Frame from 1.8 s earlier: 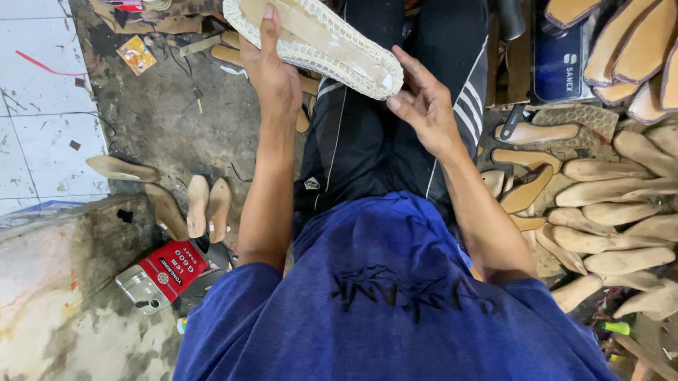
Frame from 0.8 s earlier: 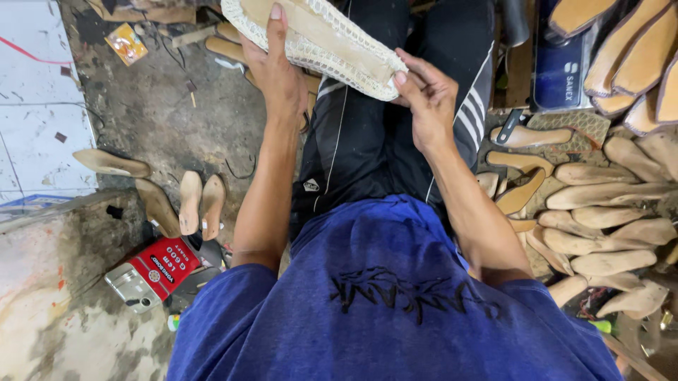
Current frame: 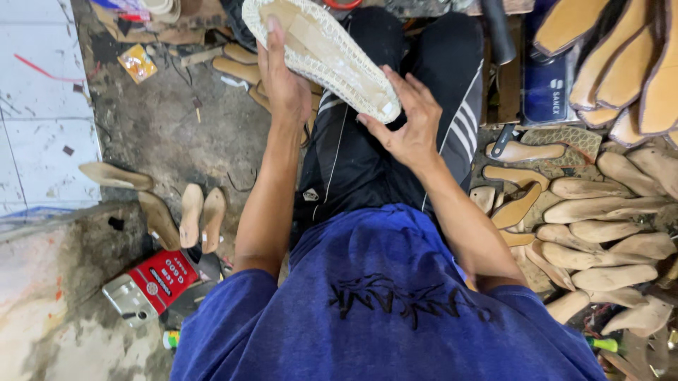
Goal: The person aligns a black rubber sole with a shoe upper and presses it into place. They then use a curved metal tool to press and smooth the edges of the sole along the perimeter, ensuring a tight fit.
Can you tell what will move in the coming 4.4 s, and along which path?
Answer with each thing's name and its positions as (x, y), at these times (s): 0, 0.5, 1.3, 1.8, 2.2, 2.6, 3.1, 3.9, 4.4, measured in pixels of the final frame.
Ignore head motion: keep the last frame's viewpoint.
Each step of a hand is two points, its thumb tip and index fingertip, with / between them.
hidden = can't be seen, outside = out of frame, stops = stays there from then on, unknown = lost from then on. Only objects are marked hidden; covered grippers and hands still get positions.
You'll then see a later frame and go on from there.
white woven shoe upper on wooden last: (321, 53) (395, 93) (406, 90) (406, 90) (406, 90) (406, 90) (406, 90) (406, 90) (411, 100)
black rubber sole: hidden outside outside outside outside outside outside outside (576, 54)
left hand: (273, 28)/(273, 4) (387, 61)/(390, 35) (232, 22)/outside (381, 104)/(365, 62) (301, 122)/(295, 115) (299, 100)/(297, 93) outside (323, 13)/outside (421, 63)/(405, 18)
right hand: (361, 111)/(387, 58) (460, 98)/(471, 77) (461, 101)/(460, 92) (470, 84)/(470, 76) (490, 74)/(486, 75) (482, 74)/(480, 73) (475, 70)/(473, 69) (462, 68)/(463, 55) (535, 100)/(558, 71)

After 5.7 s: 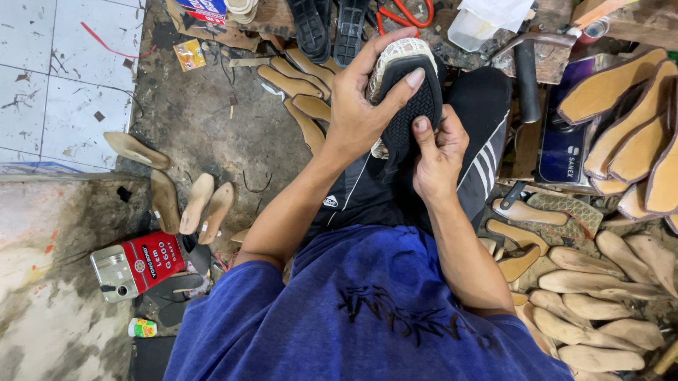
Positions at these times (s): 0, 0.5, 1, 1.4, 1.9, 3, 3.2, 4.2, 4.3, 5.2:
white woven shoe upper on wooden last: (390, 85) (385, 84) (382, 78) (366, 76) (351, 79) (357, 91) (351, 91) (422, 69) (439, 93) (435, 164)
black rubber sole: (408, 114) (403, 110) (396, 106) (376, 101) (357, 95) (374, 78) (367, 78) (425, 95) (446, 108) (438, 171)
left hand: (417, 77)/(411, 36) (409, 71)/(405, 36) (397, 58)/(403, 33) (361, 47)/(370, 28) (329, 32)/(340, 15) (339, 18)/(337, 19) (343, 20)/(340, 15) (395, 80)/(372, 60) (389, 114)/(376, 97) (429, 169)/(428, 141)
right hand: (419, 120)/(419, 120) (412, 117)/(413, 118) (401, 113)/(400, 113) (381, 112)/(377, 111) (367, 124)/(378, 145) (384, 80)/(377, 96) (375, 85)/(375, 104) (471, 131)/(484, 111) (479, 133)/(506, 108) (434, 181)/(467, 154)

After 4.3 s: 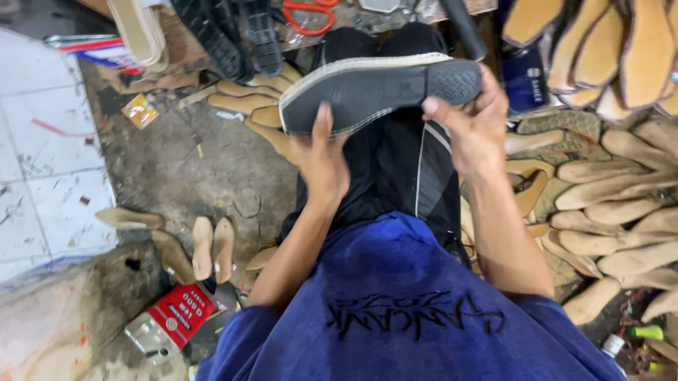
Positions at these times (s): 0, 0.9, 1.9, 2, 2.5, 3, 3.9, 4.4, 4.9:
white woven shoe upper on wooden last: (371, 72) (397, 134) (394, 130) (394, 138) (387, 96) (387, 94) (367, 97) (360, 104) (374, 104)
black rubber sole: (379, 90) (398, 158) (397, 150) (396, 161) (397, 145) (387, 128) (364, 121) (364, 128) (381, 129)
left hand: (327, 115)/(311, 100) (389, 155)/(377, 127) (397, 149)/(376, 97) (408, 148)/(384, 86) (410, 130)/(389, 72) (395, 140)/(386, 87) (358, 128)/(333, 95) (345, 131)/(324, 107) (377, 131)/(367, 95)
right hand: (422, 103)/(441, 66) (400, 162)/(423, 124) (407, 156)/(435, 53) (408, 169)/(437, 65) (408, 167)/(466, 86) (397, 133)/(410, 115) (368, 129)/(382, 114) (387, 129)/(387, 109) (392, 126)/(398, 119)

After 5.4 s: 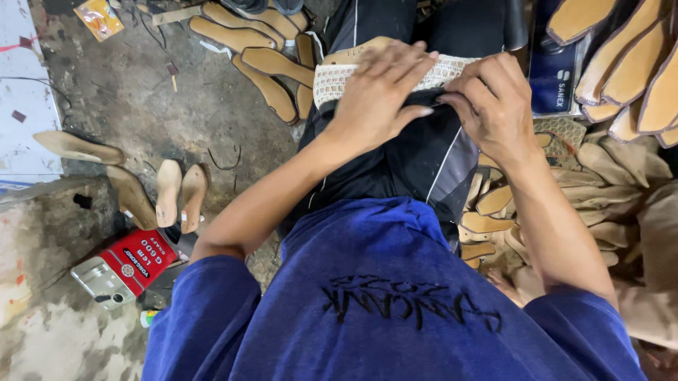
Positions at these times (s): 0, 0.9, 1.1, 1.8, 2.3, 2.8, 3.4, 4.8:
white woven shoe upper on wooden last: (403, 76) (404, 81) (406, 80) (400, 82) (396, 80) (467, 54) (443, 87) (416, 76)
black rubber sole: (415, 99) (407, 101) (409, 100) (399, 103) (395, 100) (465, 78) (433, 122) (408, 106)
left hand: (421, 113)/(427, 57) (445, 98)/(455, 55) (450, 100)/(457, 54) (454, 99)/(460, 59) (455, 94)/(457, 58) (468, 94)/(469, 28) (439, 131)/(448, 88) (392, 109)/(392, 82)
right hand: (446, 99)/(455, 91) (456, 94)/(476, 78) (458, 97)/(473, 83) (456, 100)/(466, 69) (455, 86)/(460, 60) (447, 86)/(507, 14) (433, 120)/(448, 110) (396, 116)/(427, 93)

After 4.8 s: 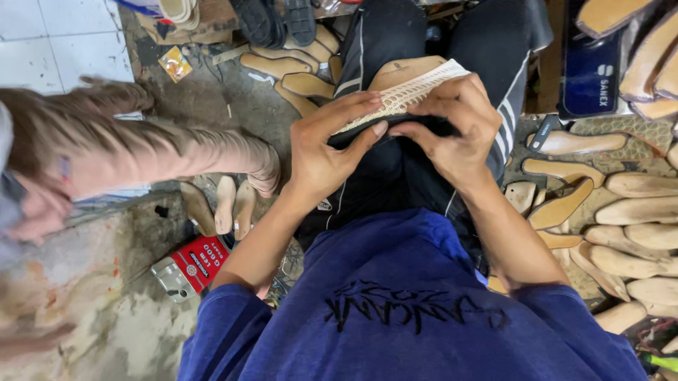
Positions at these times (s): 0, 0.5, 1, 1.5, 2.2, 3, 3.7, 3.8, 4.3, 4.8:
white woven shoe upper on wooden last: (405, 93) (416, 99) (404, 96) (409, 103) (406, 100) (400, 103) (404, 104) (405, 102) (407, 110) (402, 105)
black rubber sole: (400, 122) (420, 124) (408, 121) (418, 126) (412, 120) (411, 126) (413, 123) (413, 120) (407, 131) (400, 125)
left hand: (383, 126)/(378, 102) (391, 141)/(391, 110) (377, 124)/(395, 104) (411, 135)/(405, 125) (418, 123)/(402, 117) (395, 134)/(397, 117) (402, 124)/(396, 119) (405, 124)/(398, 118) (393, 137)/(388, 127) (393, 124)/(382, 100)
right hand: (394, 131)/(419, 107) (398, 142)/(406, 131) (440, 130)/(466, 95) (454, 133)/(468, 116) (452, 118)/(472, 68) (440, 122)/(431, 103) (426, 116)/(446, 109) (424, 119)/(440, 101) (421, 130)/(416, 121) (408, 125)/(420, 108)

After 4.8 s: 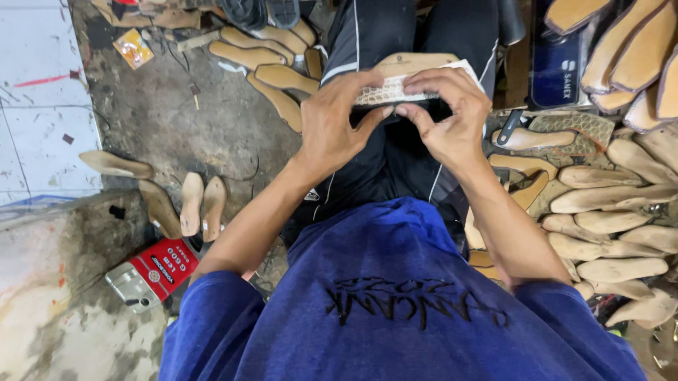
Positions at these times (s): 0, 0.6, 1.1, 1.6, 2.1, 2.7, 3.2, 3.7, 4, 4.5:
white woven shoe upper on wooden last: (394, 87) (396, 92) (407, 86) (401, 86) (394, 79) (373, 54) (347, 98) (364, 138) (371, 135) (384, 146)
black rubber sole: (392, 108) (398, 111) (406, 109) (404, 107) (394, 102) (373, 63) (352, 79) (387, 135) (393, 131) (408, 143)
curved metal hammer with black handle: (510, 19) (510, 19) (510, 19) (510, 19) (510, 19) (510, 19) (510, 19) outside (555, 72) (479, 139)
left hand: (385, 107)/(376, 81) (403, 118)/(400, 84) (426, 107)/(422, 80) (395, 108)/(396, 78) (361, 98)/(364, 69) (322, 21)/(317, 45) (255, 10)/outside (381, 43)/(400, 57) (385, 35)/(402, 68) (402, 35)/(430, 81)
right hand: (398, 109)/(412, 91) (422, 117)/(437, 79) (447, 114)/(448, 75) (448, 110)/(445, 77) (449, 98)/(445, 65) (405, 82)/outside (429, 78)/(422, 38) (500, 5)/outside (523, 56)/(592, 4) (469, 126)/(456, 116)

